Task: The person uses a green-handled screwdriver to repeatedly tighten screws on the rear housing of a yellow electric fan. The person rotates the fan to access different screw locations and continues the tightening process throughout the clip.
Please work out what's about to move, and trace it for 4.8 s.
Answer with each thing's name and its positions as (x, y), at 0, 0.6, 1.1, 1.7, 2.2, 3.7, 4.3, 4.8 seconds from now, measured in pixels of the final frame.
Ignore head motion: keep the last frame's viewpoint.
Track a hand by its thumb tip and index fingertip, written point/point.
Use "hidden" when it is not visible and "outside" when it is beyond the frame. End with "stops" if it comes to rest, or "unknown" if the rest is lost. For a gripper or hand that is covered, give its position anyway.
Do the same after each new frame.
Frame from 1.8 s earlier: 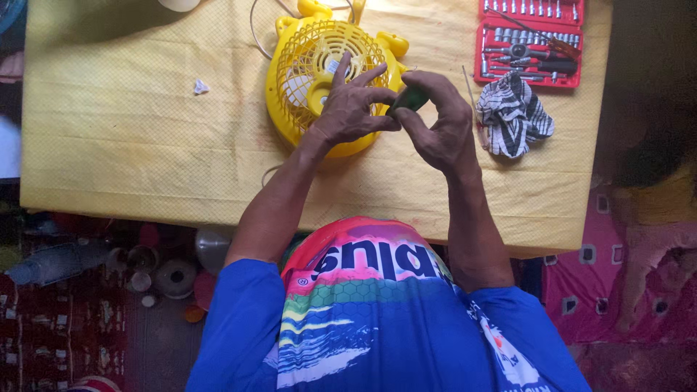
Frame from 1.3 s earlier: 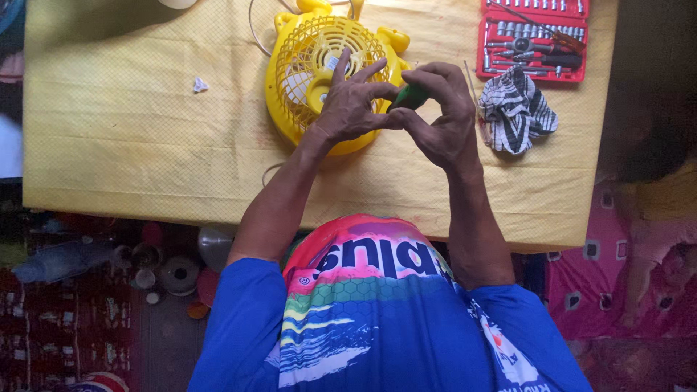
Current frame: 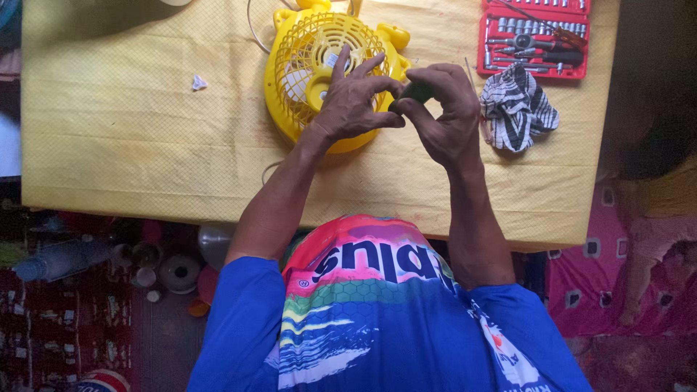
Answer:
right hand: (399, 101)/(409, 71) (405, 104)/(411, 69) (400, 111)/(416, 74) (404, 107)/(420, 68) (407, 105)/(416, 68) (396, 113)/(421, 63) (399, 103)/(420, 59) (403, 106)/(415, 66)

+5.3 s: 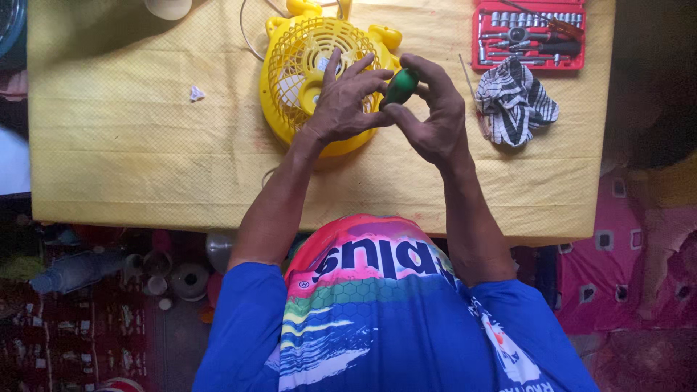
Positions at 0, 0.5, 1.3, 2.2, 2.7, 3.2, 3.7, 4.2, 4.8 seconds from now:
yellow electric fan: (325, 83) (325, 81) (325, 80) (326, 78) (327, 82) (316, 79) (320, 74) (309, 73) (310, 70)
green-handled screwdriver: (397, 90) (398, 92) (402, 90) (445, 94) (451, 99) (457, 89) (463, 68) (433, 19) (420, 7)
left hand: (397, 123)/(390, 91) (397, 123)/(387, 91) (390, 121)/(392, 94) (362, 108)/(364, 62) (351, 126)/(341, 56) (371, 91)/(327, 37) (365, 108)/(349, 43) (368, 63)/(369, 41) (369, 57)/(378, 37)
right hand: (388, 108)/(407, 59) (387, 107)/(403, 63) (391, 100)/(407, 59) (449, 87)/(476, 56) (459, 90)/(485, 66) (463, 82)/(490, 57) (468, 63)/(500, 37) (427, 16)/outside (414, 3)/outside

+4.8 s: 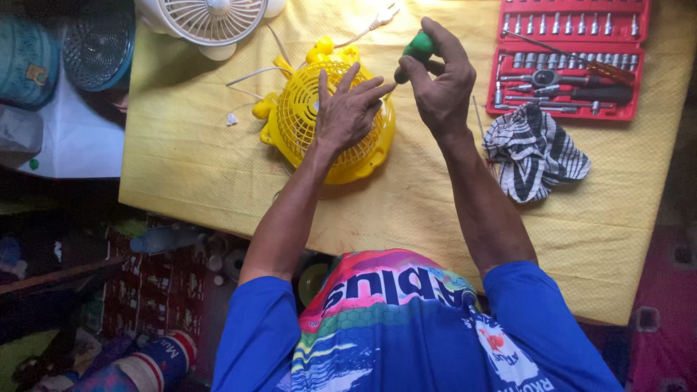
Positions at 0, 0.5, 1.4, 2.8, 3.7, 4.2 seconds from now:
green-handled screwdriver: (411, 60) (407, 59) (406, 61) (419, 63) (426, 106) (414, 108)
left hand: (383, 105)/(392, 87) (381, 105)/(389, 83) (380, 107)/(389, 82) (387, 111)/(389, 75) (384, 123)/(382, 81) (388, 107)/(391, 82)
right hand: (405, 58)/(425, 19) (399, 60)/(417, 22) (399, 61)/(415, 23) (414, 66)/(429, 25) (425, 111)/(448, 69) (412, 116)/(432, 75)

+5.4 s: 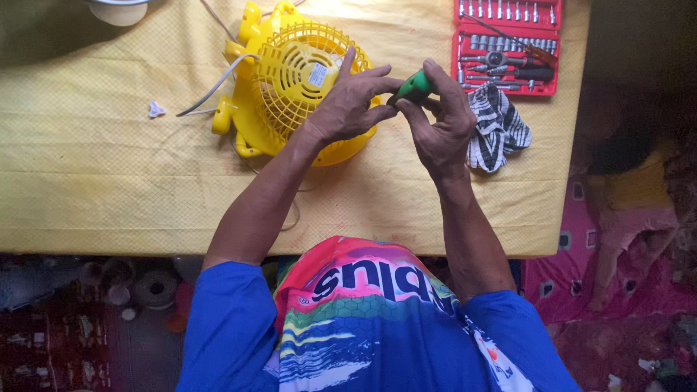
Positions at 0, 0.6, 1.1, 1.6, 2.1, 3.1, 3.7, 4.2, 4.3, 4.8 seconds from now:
yellow electric fan: (304, 90) (314, 88) stops
green-handled screwdriver: (407, 91) (425, 90) (422, 87) (421, 85) (419, 87) stops
left hand: (396, 112)/(408, 85) (390, 75)/(386, 54) (402, 96)/(412, 67) (411, 105)/(420, 75) (409, 105)/(418, 80) (408, 108)/(418, 82) (409, 110)/(417, 83) (411, 109)/(409, 85) (411, 110)/(412, 79) (417, 108)/(406, 89)
right hand: (400, 102)/(426, 64) (419, 98)/(455, 59) (415, 96)/(446, 58) (414, 95)/(445, 56) (411, 97)/(442, 59) (415, 107)/(431, 63) (418, 100)/(429, 57) (412, 100)/(419, 65) (412, 102)/(416, 65) (404, 94)/(426, 55)

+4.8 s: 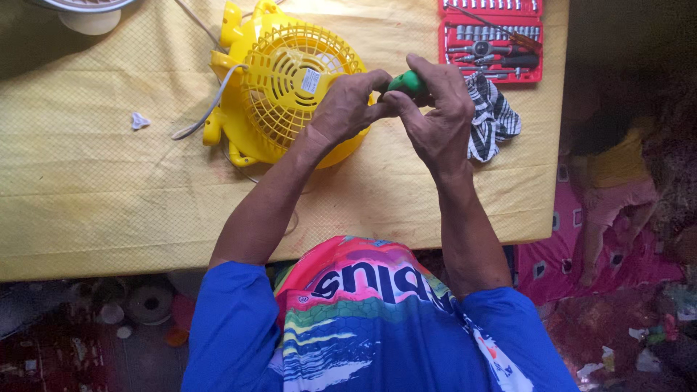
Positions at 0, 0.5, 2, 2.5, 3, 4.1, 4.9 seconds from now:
left hand: (401, 108)/(389, 89) (397, 111)/(399, 88) (399, 109)/(398, 85) (401, 107)/(398, 86) (400, 116)/(397, 83) (403, 113)/(405, 87) (402, 113)/(395, 90)

